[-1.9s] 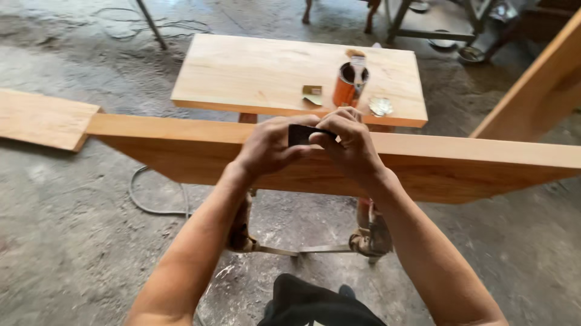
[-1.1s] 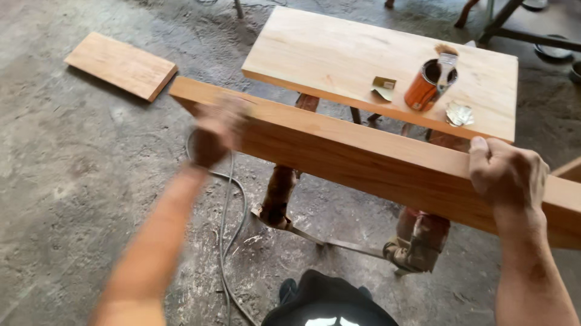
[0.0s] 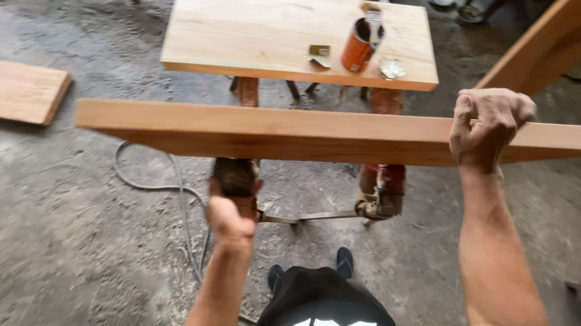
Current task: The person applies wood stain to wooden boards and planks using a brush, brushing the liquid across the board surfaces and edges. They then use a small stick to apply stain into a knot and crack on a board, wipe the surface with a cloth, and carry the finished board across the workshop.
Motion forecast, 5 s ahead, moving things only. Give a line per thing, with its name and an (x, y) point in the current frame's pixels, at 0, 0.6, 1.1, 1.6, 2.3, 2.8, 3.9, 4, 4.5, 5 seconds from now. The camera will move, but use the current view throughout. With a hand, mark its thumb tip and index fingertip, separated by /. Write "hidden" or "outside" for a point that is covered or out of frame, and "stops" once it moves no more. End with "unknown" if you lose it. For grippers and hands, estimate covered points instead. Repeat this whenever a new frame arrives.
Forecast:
wooden board with a knot: (340, 136) (341, 206) (359, 188) (322, 187) (321, 181) stops
dark sandpaper piece: (234, 177) hidden hidden hidden (269, 197) (297, 105) (299, 47) stops
paintbrush with yellow and black handle: (373, 23) (373, 23) (373, 23) (373, 23) (373, 23) (373, 23) (389, 21) (385, 26) (422, 26) (413, 108)
left hand: (211, 180)/(228, 164) (192, 266)/(191, 249) (197, 292)/(200, 272) (174, 252)/(181, 239) (266, 184)/(271, 198) (300, 78)/(303, 94) (289, 167)/(267, 156) stops
right hand: (473, 106)/(470, 108) (550, 252)/(539, 236) (524, 210)/(513, 192) (485, 228)/(469, 211) (408, 194)/(417, 186) (387, 73)/(383, 53) (387, 28)/(387, 34) (382, 33)/(383, 38) (425, 32)/(424, 31) (456, 122)/(446, 123)

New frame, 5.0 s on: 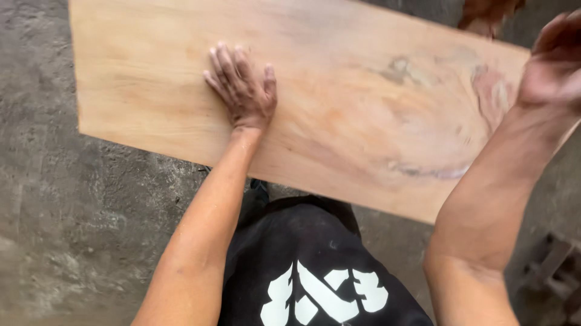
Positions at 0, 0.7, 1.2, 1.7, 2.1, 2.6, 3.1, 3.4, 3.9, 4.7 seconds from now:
paintbrush with yellow and black handle: (528, 9) (383, 198) (381, 211) (335, 168) (367, 170) (301, 195) (297, 213) (348, 229) (366, 229) (383, 237)
left hand: (269, 59)/(235, 35) (241, 124)/(229, 64) (263, 140)/(222, 79) (236, 152)/(220, 78) (239, 145)/(222, 76) (243, 143)/(229, 78) (241, 138)/(228, 83) (238, 136)/(225, 83) (236, 138)/(223, 86) (230, 142)/(213, 95)
right hand: outside (383, 194)/(378, 192) (387, 206)/(382, 205) (351, 168)/(343, 165) (370, 166)/(359, 170) (312, 196)/(305, 195) (298, 216)/(301, 205) (352, 233)/(356, 223) (371, 233)/(370, 224) (400, 240)/(401, 231)

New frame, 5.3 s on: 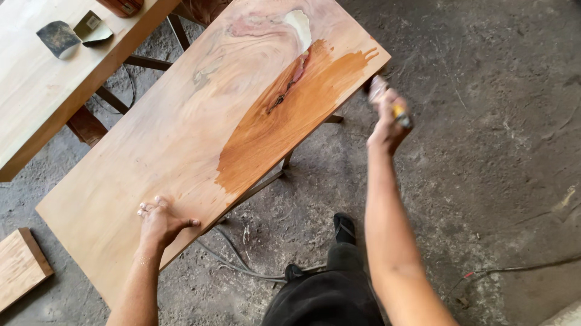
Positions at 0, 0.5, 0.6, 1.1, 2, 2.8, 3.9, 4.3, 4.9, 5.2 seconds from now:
paintbrush with yellow and black handle: (389, 101) (373, 131) (404, 102) (388, 42) (397, 44) (304, 149) (253, 188) (162, 262) (147, 280) (152, 283)
left hand: (201, 223)/(154, 195) (201, 224)/(154, 195) (202, 224)/(155, 195) (205, 221)/(158, 194) (210, 218)/(160, 192) (203, 213)/(171, 200) (272, 312)/(262, 307) (252, 325)/(244, 318) outside outside
right hand: (384, 101)/(386, 97) (379, 118)/(381, 115) (396, 105)/(398, 99) (384, 52)/(380, 46) (386, 49)/(381, 45) (301, 159)/(296, 157) (264, 200)/(258, 192) (187, 262)/(181, 258) (169, 281)/(160, 280) (174, 284)/(168, 280)

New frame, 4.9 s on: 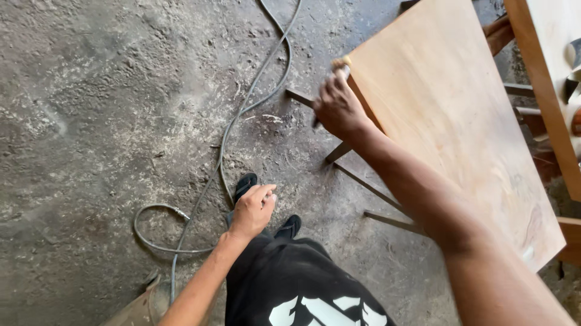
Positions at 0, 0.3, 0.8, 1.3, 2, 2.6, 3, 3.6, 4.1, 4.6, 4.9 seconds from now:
paintbrush with yellow and black handle: (334, 89) (326, 90) (356, 152) (452, 258) (444, 204) (383, 82) (396, 70) (369, 113) (373, 141) (392, 148) (460, 263)
left hand: (275, 195)/(276, 184) (277, 192)/(278, 181) (267, 190)/(269, 181) (295, 160)/(297, 150) (319, 118)/(316, 117) (269, 81)/(260, 84) (275, 71)/(267, 74) (286, 71)/(277, 72) (294, 67)/(287, 66) (334, 39)/(336, 39) (368, 78)/(371, 74)
right hand: (329, 114)/(330, 103) (322, 117)/(326, 109) (350, 151)/(354, 147) (455, 247)/(455, 248) (438, 191)/(437, 190) (380, 83)/(385, 75) (377, 78)/(383, 67) (372, 119)/(375, 114) (377, 151)/(379, 148) (400, 163)/(405, 160) (462, 259)/(463, 258)

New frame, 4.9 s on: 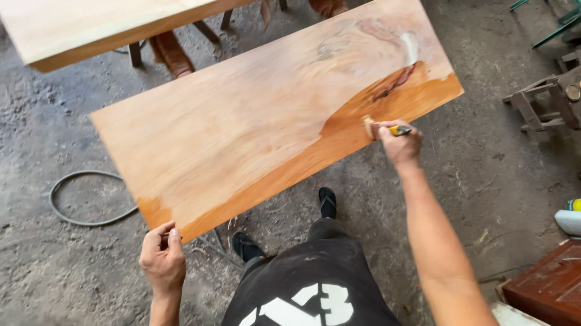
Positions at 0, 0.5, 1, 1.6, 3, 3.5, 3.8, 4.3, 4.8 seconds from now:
paintbrush with yellow and black handle: (387, 129) (367, 92) outside outside (412, 40) (416, 17) (290, 73) (277, 60) (312, 36)
left hand: (173, 230)/(170, 223) (251, 119)/(239, 111) (258, 102)/(233, 101) (259, 103)/(233, 102) (251, 114)/(233, 111) stops
right hand: (382, 127)/(382, 123) (372, 90)/(372, 88) outside outside (395, 41)/(395, 37) (395, 14)/(391, 12) (314, 61)/(310, 64) (293, 54)/(292, 61) (322, 27)/(320, 30)

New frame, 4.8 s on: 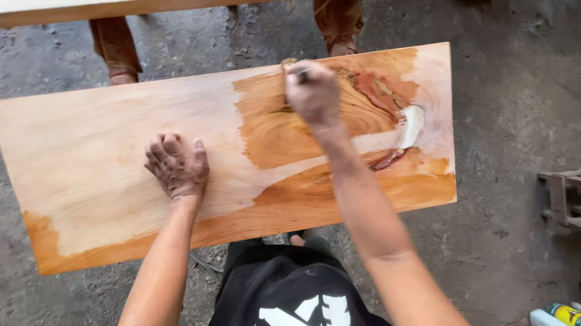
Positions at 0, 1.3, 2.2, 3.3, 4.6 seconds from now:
paintbrush with yellow and black handle: (296, 72) (282, 189) (339, 136) (471, 113) (428, 200)
right hand: (312, 66)/(309, 68) (301, 185)/(301, 185) (361, 129)/(357, 129) (456, 120)/(457, 110) (426, 192)/(425, 187)

